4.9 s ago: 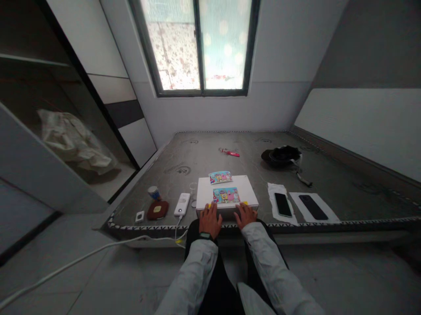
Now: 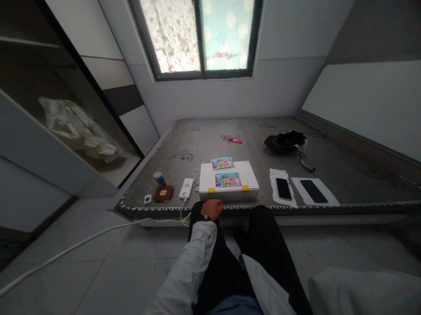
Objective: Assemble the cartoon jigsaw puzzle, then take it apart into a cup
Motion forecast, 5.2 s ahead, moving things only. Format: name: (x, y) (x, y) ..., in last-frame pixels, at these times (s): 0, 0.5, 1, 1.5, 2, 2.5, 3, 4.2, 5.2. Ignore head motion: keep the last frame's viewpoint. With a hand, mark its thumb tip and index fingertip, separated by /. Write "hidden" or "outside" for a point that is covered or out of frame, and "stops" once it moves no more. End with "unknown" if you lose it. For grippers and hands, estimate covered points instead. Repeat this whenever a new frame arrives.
left hand: (220, 206)/(222, 207) (216, 204)/(221, 206) (214, 183)/(211, 179) (219, 191)/(217, 174) (222, 187)/(222, 174) (227, 185)/(225, 176) (227, 186)/(225, 177) (225, 183)/(214, 180) (220, 179)/(217, 181)

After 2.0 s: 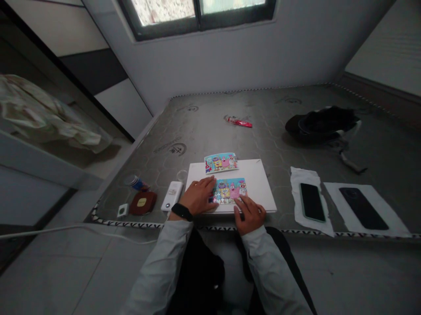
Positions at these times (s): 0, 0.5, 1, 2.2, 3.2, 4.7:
left hand: (219, 203)/(219, 181) (227, 201)/(224, 185) (226, 201)/(224, 186) (224, 196)/(209, 189) (216, 188)/(214, 190) (238, 191)/(228, 178)
right hand: (236, 206)/(235, 199) (237, 204)/(238, 190) (237, 200)/(235, 189) (242, 193)/(247, 190) (246, 187)/(248, 190) (240, 184)/(241, 174)

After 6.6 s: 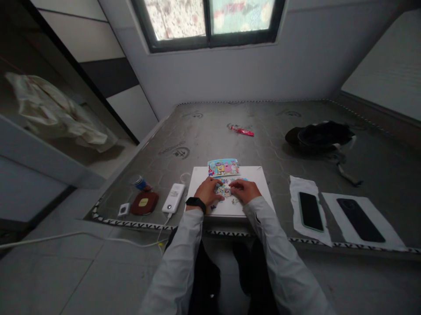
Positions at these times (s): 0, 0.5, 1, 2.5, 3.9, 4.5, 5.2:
cartoon jigsaw puzzle: (224, 190) (224, 190) (227, 192) (232, 192) stops
left hand: (223, 200)/(222, 185) (216, 188)/(220, 182) (223, 184)/(219, 181) (226, 188)/(226, 187) (231, 195)/(228, 192) (229, 192)/(229, 193) (232, 188)/(231, 189)
right hand: (232, 190)/(229, 186) (233, 192)/(229, 185) (231, 194)/(229, 187) (238, 186)/(240, 189) (236, 197)/(234, 189) (237, 196)/(235, 189) (235, 191)/(235, 192)

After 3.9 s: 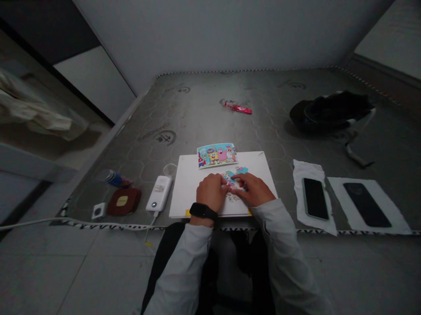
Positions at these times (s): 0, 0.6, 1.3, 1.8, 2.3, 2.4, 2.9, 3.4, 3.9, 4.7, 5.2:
left hand: (227, 188)/(224, 185) (225, 185)/(224, 186) (228, 181)/(227, 182) (225, 186)/(222, 183) (228, 185)/(228, 182) (227, 185)/(226, 184) (221, 182)/(222, 182) (212, 195)/(203, 180) (212, 196)/(211, 183) (225, 180)/(222, 172) (224, 177)/(225, 172)
right hand: (233, 190)/(231, 180) (234, 188)/(231, 181) (232, 185)/(233, 186) (234, 190)/(231, 189) (236, 187)/(236, 187) (237, 186)/(237, 185) (235, 187)/(235, 184) (245, 196)/(243, 186) (242, 194)/(240, 189) (242, 183)/(241, 176) (231, 179)/(231, 175)

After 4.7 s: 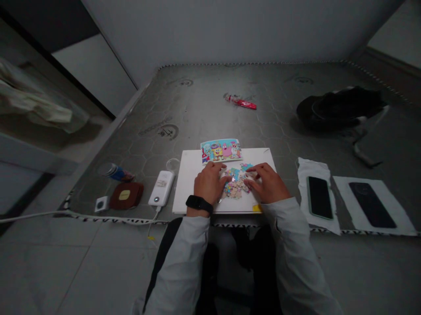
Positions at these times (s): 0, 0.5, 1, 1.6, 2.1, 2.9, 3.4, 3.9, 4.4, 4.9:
left hand: (229, 177)/(226, 168) (228, 174)/(229, 168) (228, 174)/(229, 174) (224, 170)/(226, 170) (233, 176)/(235, 172) (233, 175)/(232, 176) (206, 187)/(204, 179) (216, 199)/(215, 188) (216, 187)/(216, 183) (215, 183)/(215, 180)
right hand: (246, 180)/(245, 173) (235, 176)/(235, 172) (236, 179)/(237, 175) (249, 173)/(249, 168) (245, 179)/(243, 174) (247, 173)/(244, 174) (262, 178)/(258, 171) (246, 193)/(242, 186) (246, 186)/(245, 181) (249, 183)/(248, 177)

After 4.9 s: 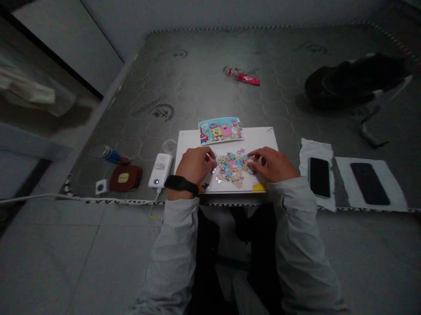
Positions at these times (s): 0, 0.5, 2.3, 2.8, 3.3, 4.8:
left hand: (214, 163)/(214, 161) (223, 171)/(219, 175) unknown

